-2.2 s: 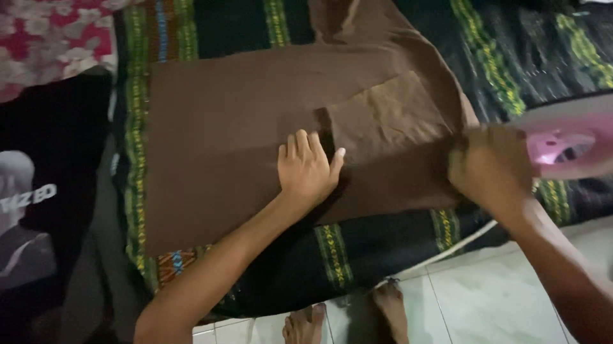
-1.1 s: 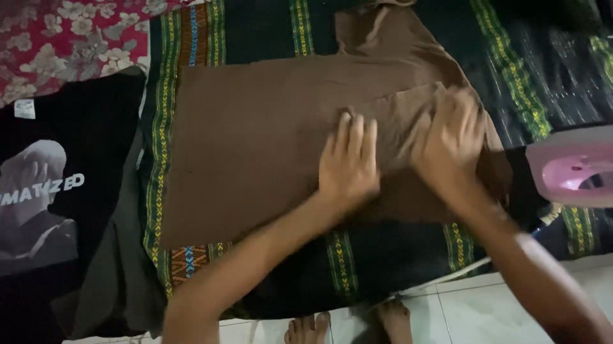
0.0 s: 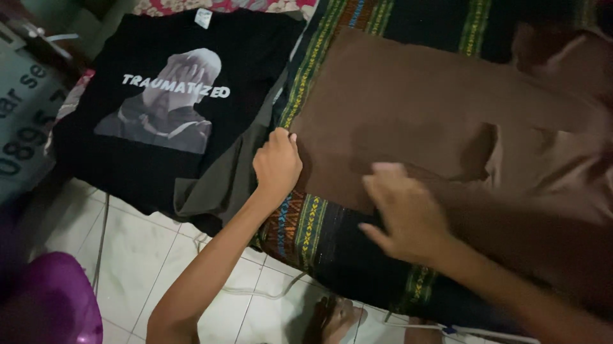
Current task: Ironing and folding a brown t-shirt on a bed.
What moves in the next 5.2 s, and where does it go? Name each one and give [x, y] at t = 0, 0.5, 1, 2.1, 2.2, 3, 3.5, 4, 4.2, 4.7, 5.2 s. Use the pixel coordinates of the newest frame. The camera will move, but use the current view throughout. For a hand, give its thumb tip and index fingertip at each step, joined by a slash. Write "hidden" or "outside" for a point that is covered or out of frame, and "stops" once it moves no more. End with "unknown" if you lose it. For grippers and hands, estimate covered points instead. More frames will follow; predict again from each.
brown t-shirt: [460, 143] [468, 148] [473, 149] [485, 149] [485, 149] [486, 147] [554, 157] [496, 149] stops
left hand: [295, 136]/[285, 144] [295, 135]/[284, 135] [517, 240]/[539, 213] outside outside outside outside [545, 225]/[554, 174] [544, 241]/[562, 197] [531, 213]/[534, 168] [559, 178]/[562, 145]
right hand: [371, 226]/[373, 179] [344, 229]/[333, 188] unknown

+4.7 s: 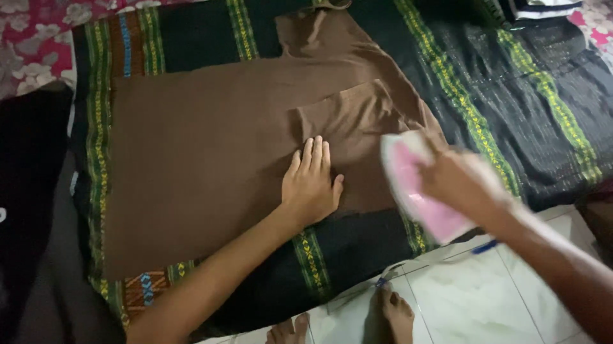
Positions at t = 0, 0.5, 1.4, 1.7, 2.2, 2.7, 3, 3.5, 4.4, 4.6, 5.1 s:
brown t-shirt: [273, 148] [273, 148] [262, 131] [266, 140] [267, 141] [266, 146] stops
pink and white iron: [431, 186] [429, 155] [420, 172] [432, 173] [435, 173] [380, 159] [432, 121] [390, 119] [446, 190] [469, 177] [260, 228]
left hand: [340, 179]/[323, 143] [343, 142]/[333, 117] [394, 68]/[379, 62] [356, 96]/[335, 87] [327, 92]/[321, 73] [331, 163]/[319, 134] [331, 163]/[316, 133] [323, 150]/[304, 113] [312, 231]/[293, 191] [304, 228]/[283, 190] [149, 243]/[120, 220]
right hand: [414, 163]/[425, 123] [418, 137]/[442, 87] [417, 159]/[427, 120] [425, 158]/[436, 121] [431, 154]/[444, 118] [366, 139]/[368, 98] [413, 103]/[417, 69] [371, 102]/[373, 69] [443, 163]/[454, 124] [451, 156]/[472, 120] [231, 214]/[235, 163]

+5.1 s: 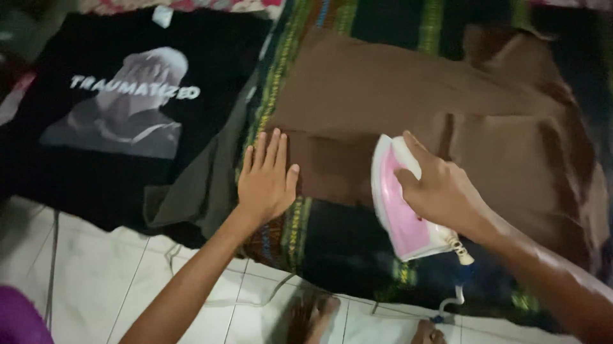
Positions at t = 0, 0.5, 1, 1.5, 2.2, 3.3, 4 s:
pink and white iron: [410, 199] [262, 164] [443, 196] [599, 261] outside outside [612, 230]
left hand: [294, 164]/[281, 135] [199, 107]/[191, 85] [361, 158]/[360, 120] [475, 210]/[478, 165] [515, 138]/[496, 111] [522, 228]/[526, 200] [471, 187]/[465, 149]
right hand: [395, 174]/[413, 133] [246, 140]/[258, 102] [440, 185]/[463, 135] [599, 243]/outside outside outside [608, 196]/outside

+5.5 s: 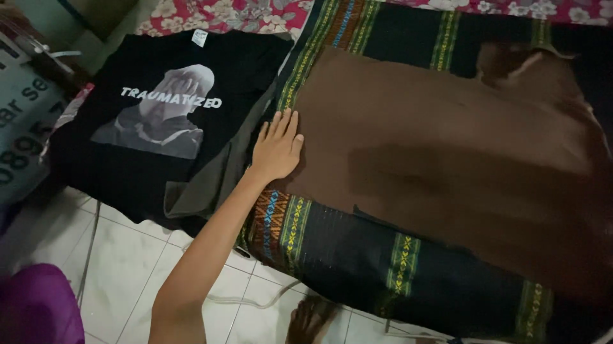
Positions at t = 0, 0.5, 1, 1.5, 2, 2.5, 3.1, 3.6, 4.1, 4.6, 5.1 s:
brown t-shirt: [431, 153] [423, 152] [414, 148] [416, 149] [433, 146] [418, 176] [408, 178] [396, 178] [416, 175] [404, 196] [406, 195]
left hand: [301, 137]/[293, 114] [285, 128]/[284, 127] [280, 129]/[277, 133] [298, 173]/[302, 135] [267, 175]/[285, 151] [247, 202]/[264, 178] [326, 92]/[326, 64] [299, 83]/[302, 67] [289, 89]/[284, 79] [256, 147]/[263, 139] [269, 137]/[267, 120]

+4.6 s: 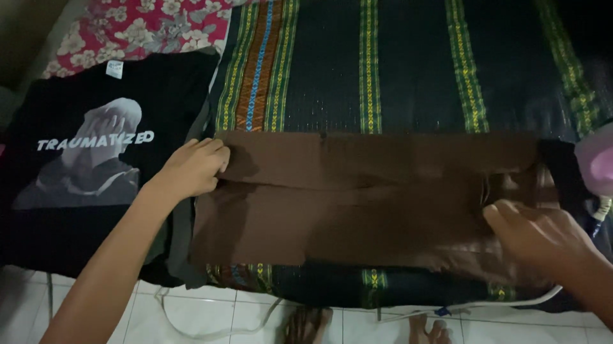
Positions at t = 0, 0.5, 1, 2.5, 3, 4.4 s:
pink and white iron: [597, 161] [597, 161] [597, 161] [597, 161] [597, 161] [561, 185]
left hand: [212, 177]/[217, 168] [222, 165]/[218, 146] [237, 129]/[230, 125] [444, 227]/[460, 217] [491, 186]/[475, 142] [538, 284]/[535, 278]
right hand: [513, 232]/[504, 215] [498, 194]/[507, 176] [528, 138]/[547, 122] [525, 268]/[511, 246] [504, 159]/[536, 130] [539, 172]/[527, 140]

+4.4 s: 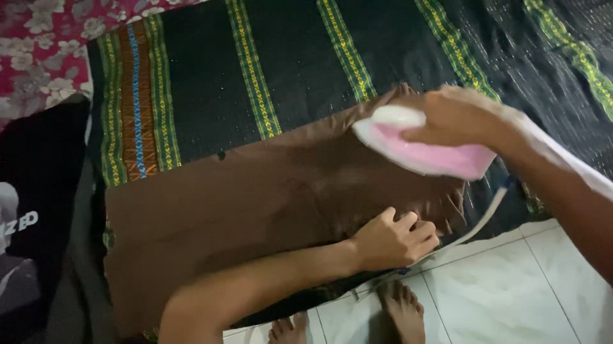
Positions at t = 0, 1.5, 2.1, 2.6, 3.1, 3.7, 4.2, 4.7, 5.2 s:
pink and white iron: [426, 143] [415, 209] [402, 213] [394, 154] [438, 137] [400, 158] [322, 164] [189, 206] [102, 239]
left hand: [425, 243]/[422, 239] [364, 253]/[361, 242] [358, 209]/[339, 169] [350, 164]/[332, 127] [353, 173]/[314, 129] [227, 169]/[198, 142] [169, 184]/[132, 164] [89, 172]/[68, 155] [67, 219]/[68, 230]
right hand: [400, 139]/[389, 108] [410, 196]/[418, 155] [401, 192]/[415, 146] [384, 128]/[407, 97] [421, 111]/[437, 72] [388, 126]/[403, 95] [307, 132]/[324, 96] [164, 179]/[189, 149] [69, 211]/[94, 188]

